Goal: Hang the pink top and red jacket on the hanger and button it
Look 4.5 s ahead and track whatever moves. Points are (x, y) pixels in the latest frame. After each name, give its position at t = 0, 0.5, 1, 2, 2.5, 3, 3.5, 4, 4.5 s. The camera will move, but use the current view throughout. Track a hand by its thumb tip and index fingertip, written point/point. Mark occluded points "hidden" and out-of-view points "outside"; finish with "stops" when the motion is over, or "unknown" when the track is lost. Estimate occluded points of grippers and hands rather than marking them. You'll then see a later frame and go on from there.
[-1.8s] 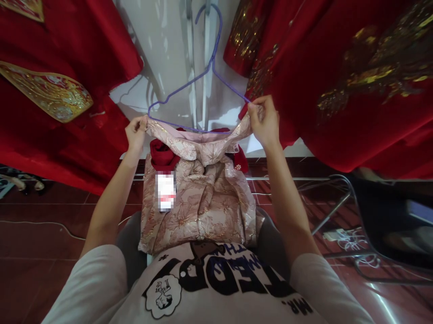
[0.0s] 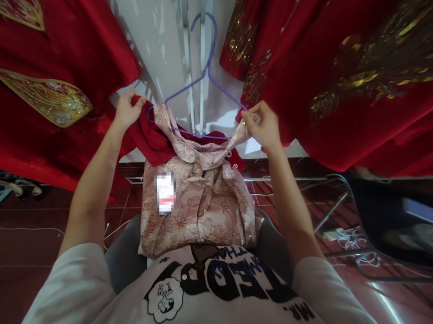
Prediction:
pink brocade top: (202, 186) (201, 188) (196, 199) stops
red jacket with pearl buttons: (153, 140) (182, 122) (192, 122) (204, 126) (205, 129) (205, 126) stops
left hand: (149, 95)/(141, 103) (179, 99)/(170, 103) (179, 107)/(168, 110) (177, 109)/(169, 115) (205, 118)/(206, 126) (199, 133)/(197, 132) (200, 139)/(199, 141) (201, 139)/(202, 142) (203, 139)/(206, 140)
right hand: (241, 112)/(244, 114) (230, 111)/(229, 123) unknown

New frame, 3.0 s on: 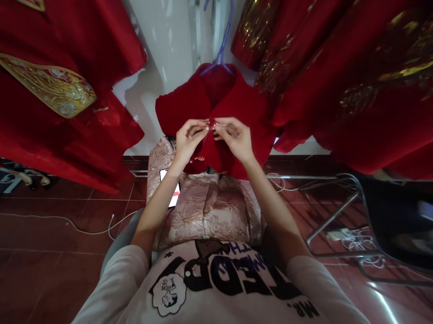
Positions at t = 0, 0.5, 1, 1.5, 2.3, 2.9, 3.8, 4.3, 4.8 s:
left hand: (207, 128)/(205, 125) (209, 133)/(207, 136) (210, 134)/(211, 137) (212, 134)/(215, 135) (203, 155)/(201, 153) (195, 151)/(190, 146) (189, 144)/(191, 139) (190, 143)/(191, 140) (200, 170)/(196, 162)
right hand: (216, 127)/(211, 122) (213, 127)/(211, 122) (212, 130)/(212, 119) (213, 134)/(216, 117) (212, 162)/(215, 154) (198, 157)/(203, 152) (194, 158)/(189, 144) (192, 161)/(189, 142) (214, 160)/(213, 160)

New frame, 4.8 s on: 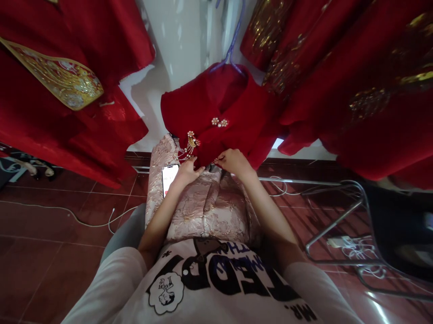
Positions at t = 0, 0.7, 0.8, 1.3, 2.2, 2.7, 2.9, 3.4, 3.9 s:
left hand: (202, 168)/(199, 160) (195, 167)/(197, 162) (193, 166)/(196, 161) (196, 162)/(194, 160) (198, 163)/(198, 161) (196, 160)/(192, 165) (200, 161)/(198, 157) (192, 128)/(194, 134) (194, 131)/(196, 137)
right hand: (217, 159)/(216, 159) (212, 162)/(212, 160) (207, 163)/(208, 162) (199, 161)/(200, 159) (207, 159)/(207, 157) (205, 158)/(206, 158) (208, 155)/(209, 155) stops

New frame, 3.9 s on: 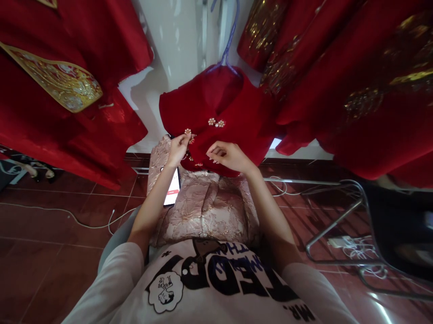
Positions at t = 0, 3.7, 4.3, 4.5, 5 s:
pink brocade top: (205, 195) (206, 181) stops
red jacket with pearl buttons: (216, 124) (169, 139) stops
left hand: (192, 132)/(195, 138) (175, 137)/(173, 138) (213, 142)/(215, 143) (211, 141)/(212, 143) (208, 142)/(211, 144)

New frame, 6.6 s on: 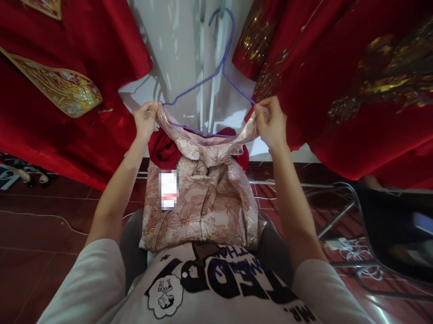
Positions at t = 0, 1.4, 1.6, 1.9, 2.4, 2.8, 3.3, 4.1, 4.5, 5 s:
pink brocade top: (204, 184) (206, 186) (203, 199) stops
red jacket with pearl buttons: (162, 150) (194, 125) (193, 123) (198, 121) (219, 122) (216, 122) (216, 126) stops
left hand: (162, 100)/(162, 107) (197, 89)/(190, 95) (193, 88)/(187, 100) (192, 96)/(184, 105) (190, 95)/(182, 106) (189, 102)/(182, 108) (187, 106)/(184, 113) (218, 119)/(217, 122) (204, 134)/(205, 127) (211, 138)/(209, 140)
right hand: (256, 106)/(253, 106) (243, 105)/(246, 122) unknown

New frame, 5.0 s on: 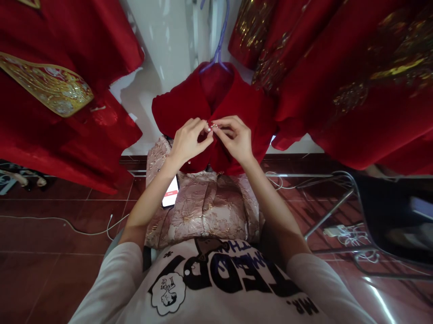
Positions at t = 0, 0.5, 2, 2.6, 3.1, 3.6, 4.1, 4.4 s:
left hand: (209, 133)/(207, 135) (210, 134)/(209, 135) (209, 129)/(213, 131) (204, 134)/(208, 131) (204, 132)/(213, 143) (198, 146)/(200, 150) (212, 163)/(209, 159) (204, 157)/(200, 155)
right hand: (213, 129)/(212, 124) (212, 131)/(212, 124) (215, 129)/(213, 122) (220, 148)/(224, 129) (224, 147)/(230, 137) (199, 163)/(205, 156) (213, 159)/(213, 157) (205, 158)/(205, 150)

